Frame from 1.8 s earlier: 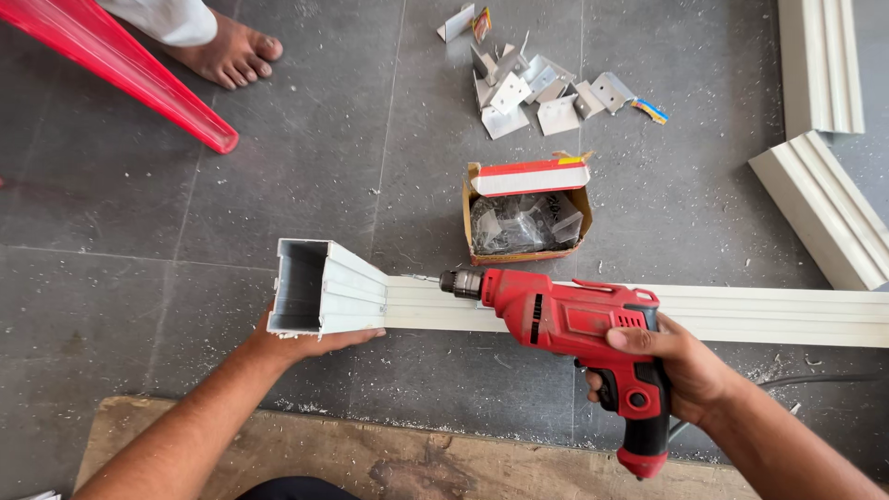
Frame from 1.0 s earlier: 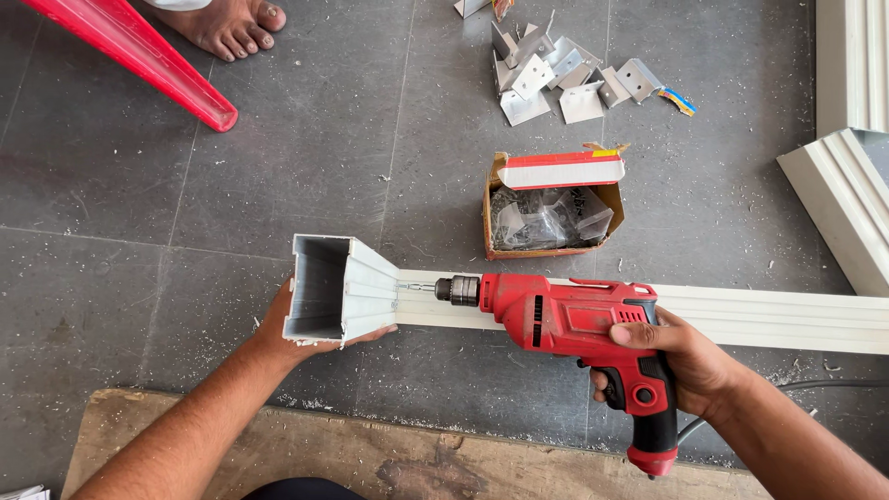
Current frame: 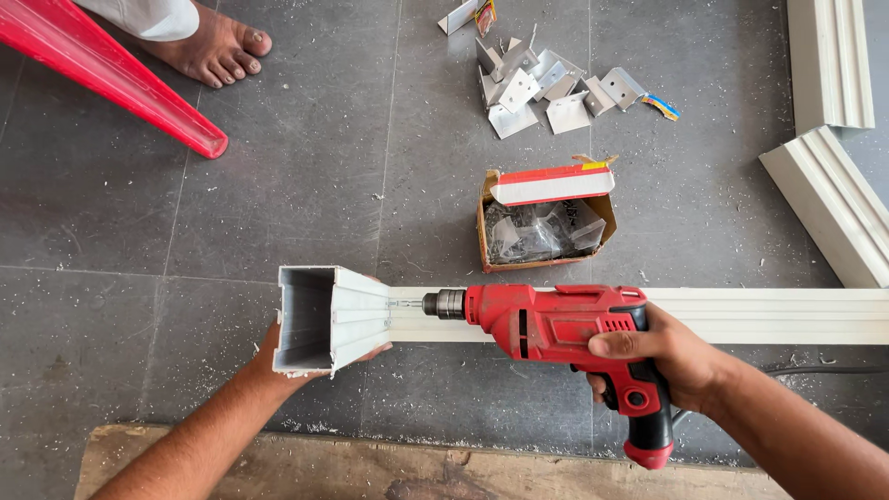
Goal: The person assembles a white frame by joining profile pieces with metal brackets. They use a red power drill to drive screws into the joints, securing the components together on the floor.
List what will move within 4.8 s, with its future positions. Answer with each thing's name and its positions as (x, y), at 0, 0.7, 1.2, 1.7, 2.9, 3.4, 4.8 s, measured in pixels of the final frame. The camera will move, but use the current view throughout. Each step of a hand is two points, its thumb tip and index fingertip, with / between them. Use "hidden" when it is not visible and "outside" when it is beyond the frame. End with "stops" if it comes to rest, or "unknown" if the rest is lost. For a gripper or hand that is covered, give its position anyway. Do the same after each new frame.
red power drill: (569, 326) (544, 327) (607, 400) (699, 445) (682, 425) (692, 433) (675, 425)
long white profile: (694, 312) (694, 312) (694, 312) (694, 312) (706, 300) (631, 310) (553, 310)
short white profile piece: (333, 318) (326, 302) (326, 262) (270, 265) (258, 266) (115, 304) hidden
short white profile piece: (833, 208) (833, 208) (833, 208) (833, 208) (833, 208) (833, 208) (799, 176)
left hand: (323, 289)/(362, 282) (373, 342)/(358, 284) (370, 327)/(344, 274) (309, 363)/(285, 322) (336, 319)/(283, 308) (253, 308)/(239, 329) (416, 343)/(400, 282)
right hand: (592, 344)/(567, 315) (557, 349)/(537, 306) (613, 412)/(589, 376) (700, 445)/(668, 418) (694, 402)/(671, 410) (695, 409)/(670, 408) (782, 233)/(860, 201)

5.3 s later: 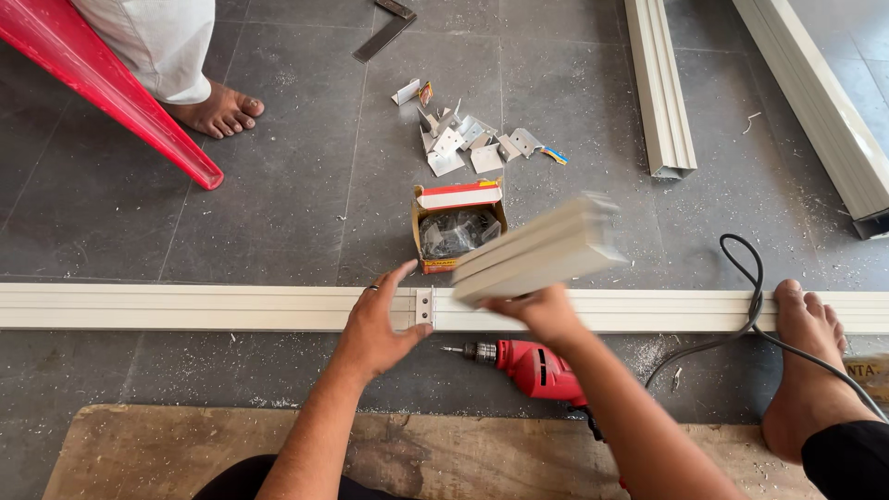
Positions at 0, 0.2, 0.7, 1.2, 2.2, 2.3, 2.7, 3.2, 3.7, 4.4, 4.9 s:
long white profile: (451, 311) (551, 313) (470, 308) stops
short white profile piece: (539, 253) (466, 266) (382, 285) (414, 285) (407, 292) (408, 291) (411, 292) (459, 298) (448, 304) (474, 315) (476, 301)
red and yellow cardboard screw box: (458, 225) (458, 225) (458, 225) (458, 225) (458, 225) (458, 225) (462, 229) (561, 192) (549, 193) stops
left hand: (429, 331)/(410, 262) (439, 337)/(417, 258) (430, 342)/(421, 300) (422, 337)/(412, 296) (426, 348)/(413, 300) (426, 348)/(412, 298) (424, 344)/(409, 299) (409, 358)/(403, 278) (214, 294)/(216, 269) unknown
right hand: (494, 305)/(493, 276) (442, 327)/(438, 290) (472, 314)/(468, 265) (472, 313)/(469, 277) (488, 279)/(483, 254) (499, 262)/(493, 240) (476, 260)/(483, 248) (549, 226)/(559, 213) (455, 285)/(447, 270) (457, 277)/(458, 269) (458, 281)/(460, 269)

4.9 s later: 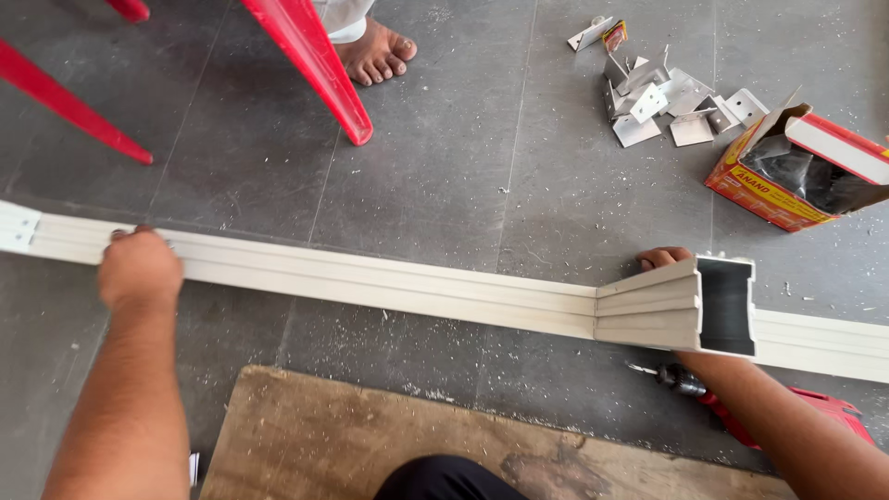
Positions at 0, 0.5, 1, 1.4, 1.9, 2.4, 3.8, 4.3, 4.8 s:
short white profile piece: (676, 306) (638, 296) (617, 294) (598, 284) (598, 284) (604, 291) (597, 281) (600, 278) (591, 273)
left hand: (159, 250)/(143, 246) (209, 249)/(197, 242) (281, 264)/(258, 262) (690, 424)/(679, 409) (590, 356)/(562, 313) (600, 355)/(586, 292) (592, 353)/(579, 278) (593, 352)/(580, 276) (591, 343)/(578, 284)
right hand: (640, 274)/(640, 258) (638, 293)/(650, 276) (643, 274)/(642, 258) (705, 351)/(676, 351) (725, 271)/(709, 261) (729, 247)/(723, 234) (645, 373)/(627, 372) (634, 373)/(618, 368) (632, 377)/(607, 364)

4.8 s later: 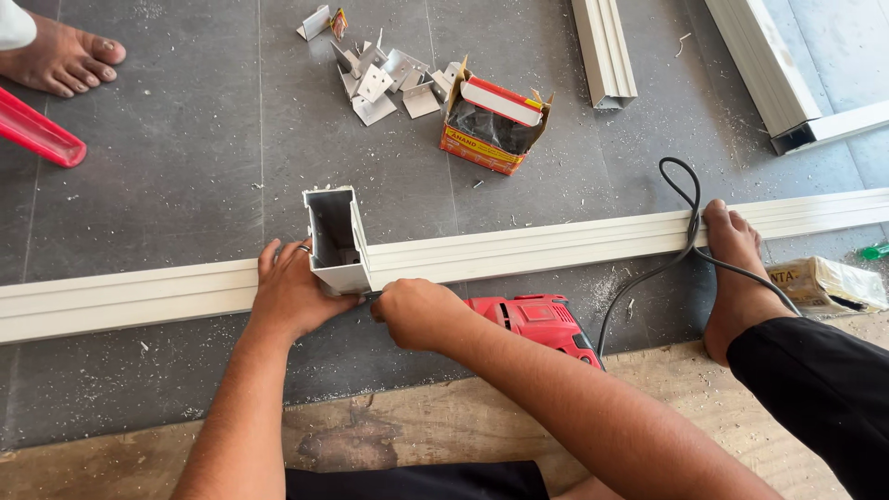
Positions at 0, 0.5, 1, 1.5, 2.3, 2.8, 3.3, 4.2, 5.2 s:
red power drill: (539, 322) (539, 322) (539, 322) (519, 327) (570, 232) (527, 237) (518, 247) (517, 244) (508, 234)
short white profile piece: (338, 240) (332, 238) (322, 237) (315, 238) (333, 243) (336, 249) (332, 248) (335, 240) (331, 247)
right hand: (399, 324)/(380, 320) (395, 327)/(397, 319) (488, 279)/(497, 265) (551, 286)/(545, 319) (621, 261)/(555, 248) (566, 256)/(529, 252) (555, 260)/(529, 268) (542, 266)/(521, 276) (529, 276)/(504, 254)

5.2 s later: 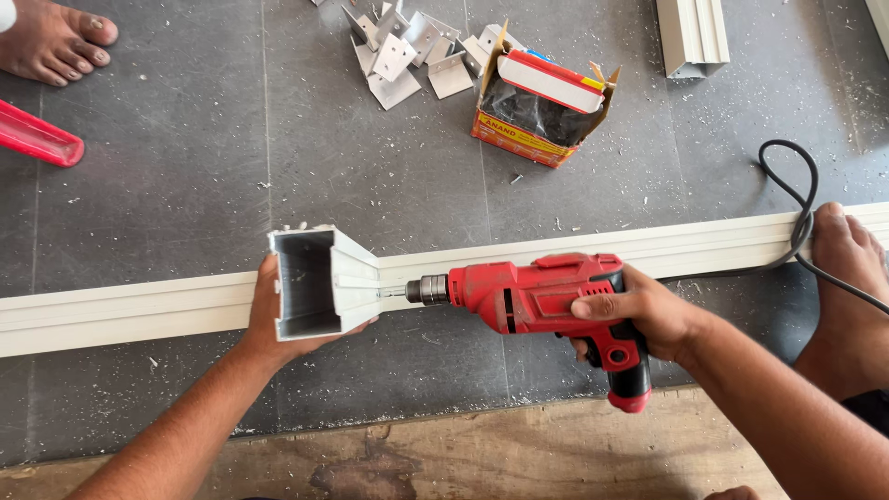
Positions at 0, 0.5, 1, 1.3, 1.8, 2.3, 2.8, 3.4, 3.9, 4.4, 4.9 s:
red power drill: (549, 296) (538, 293) (600, 249) (610, 246) (649, 247) (643, 248) (613, 306) (582, 326) (587, 281) (556, 262) (558, 268)
short white profile piece: (324, 282) (314, 271) (307, 277) (310, 277) (294, 267) (294, 267) (294, 267) (294, 267) (318, 265) (325, 269) (326, 267)
small metal screw: (515, 178) (515, 178) (515, 178) (515, 178) (515, 178) (471, 166) (398, 301) (405, 343) (417, 255) (383, 243) (385, 255)
left hand: (369, 324)/(348, 257) (364, 322)/(340, 261) (360, 320)/(313, 245) (358, 324)/(327, 264) (438, 351)/(414, 329) (511, 184)/(500, 183) (389, 301)/(405, 291) (398, 332)/(409, 326) (357, 321)/(317, 248) (377, 313)/(350, 252) (380, 315)/(341, 241)
right hand: (573, 312)/(543, 271) (561, 294)/(542, 288) (639, 247)/(596, 249) (654, 245)/(606, 247) (705, 264)/(632, 236) (695, 266)/(629, 235) (669, 331)/(605, 283) (631, 355)/(587, 296) (629, 287)/(586, 268) (594, 258)/(556, 246) (597, 263)/(560, 255)

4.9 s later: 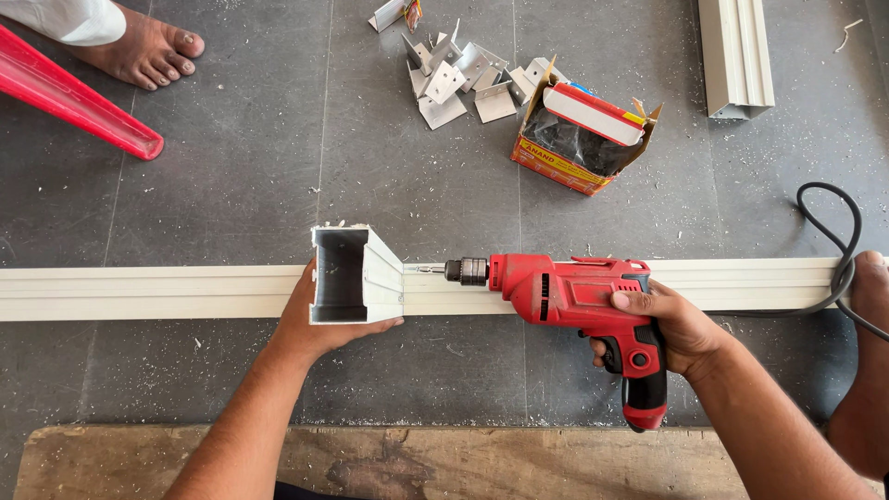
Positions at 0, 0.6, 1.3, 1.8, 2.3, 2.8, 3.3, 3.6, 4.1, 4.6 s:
red power drill: (579, 296) (577, 298) (575, 297) (573, 302) (556, 303) (552, 305) (556, 302) (544, 300) (534, 301) (584, 306)
long white profile: (444, 292) (444, 292) (444, 292) (444, 292) (444, 292) (444, 292) (444, 292) (444, 292) (422, 291) (442, 307)
short white profile piece: (356, 275) (356, 276) (355, 272) (351, 280) (331, 272) (324, 265) (325, 267) (321, 271) (320, 265) (379, 293)
small metal screw: (411, 268) (412, 274) (409, 274) (405, 276) (390, 274) hidden hidden hidden hidden hidden
left hand: (401, 326)/(371, 251) (398, 328)/(380, 272) (398, 322)/(376, 258) (388, 324)/(379, 268) (383, 320)/(373, 263) (377, 316)/(361, 262) (373, 309)/(361, 270) (374, 313)/(366, 281) (370, 319)/(357, 266) (419, 339)/(406, 290)
right hand: (619, 295)/(583, 284) (614, 297)/(582, 290) (611, 298)/(578, 287) (601, 312)/(574, 286) (581, 316)/(563, 290) (575, 303)/(553, 314) (576, 299)/(557, 307) (568, 294)/(550, 307) (552, 295)/(539, 307) (615, 297)/(594, 300)

